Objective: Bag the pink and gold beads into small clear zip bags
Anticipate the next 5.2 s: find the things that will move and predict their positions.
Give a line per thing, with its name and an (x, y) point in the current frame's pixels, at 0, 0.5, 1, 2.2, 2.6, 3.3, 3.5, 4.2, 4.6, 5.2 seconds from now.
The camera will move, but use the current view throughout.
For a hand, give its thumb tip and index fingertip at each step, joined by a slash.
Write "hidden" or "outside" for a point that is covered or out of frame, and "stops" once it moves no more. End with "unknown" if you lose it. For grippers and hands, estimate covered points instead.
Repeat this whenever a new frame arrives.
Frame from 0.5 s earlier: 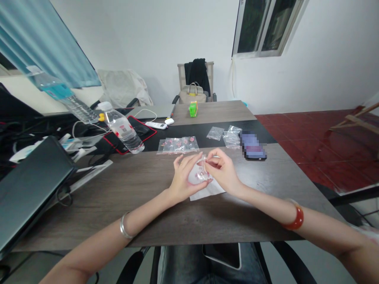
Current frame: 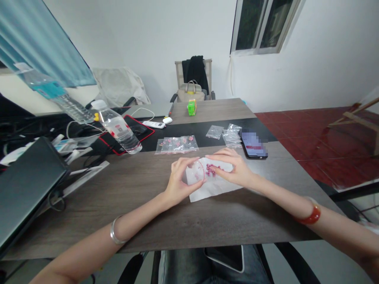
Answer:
left hand: (203, 179)/(199, 160) (204, 181)/(199, 161) (204, 182)/(201, 163) (203, 179)/(200, 161) (205, 184)/(204, 165) (198, 173)/(195, 158) stops
right hand: (212, 169)/(206, 161) (220, 176)/(230, 173) (224, 173)/(226, 173) (213, 175)/(215, 176) (210, 173)/(209, 173) (206, 164)/(204, 163) (200, 167)/(198, 165) (202, 159)/(200, 159) (200, 167)/(197, 168) (202, 169)/(201, 170)

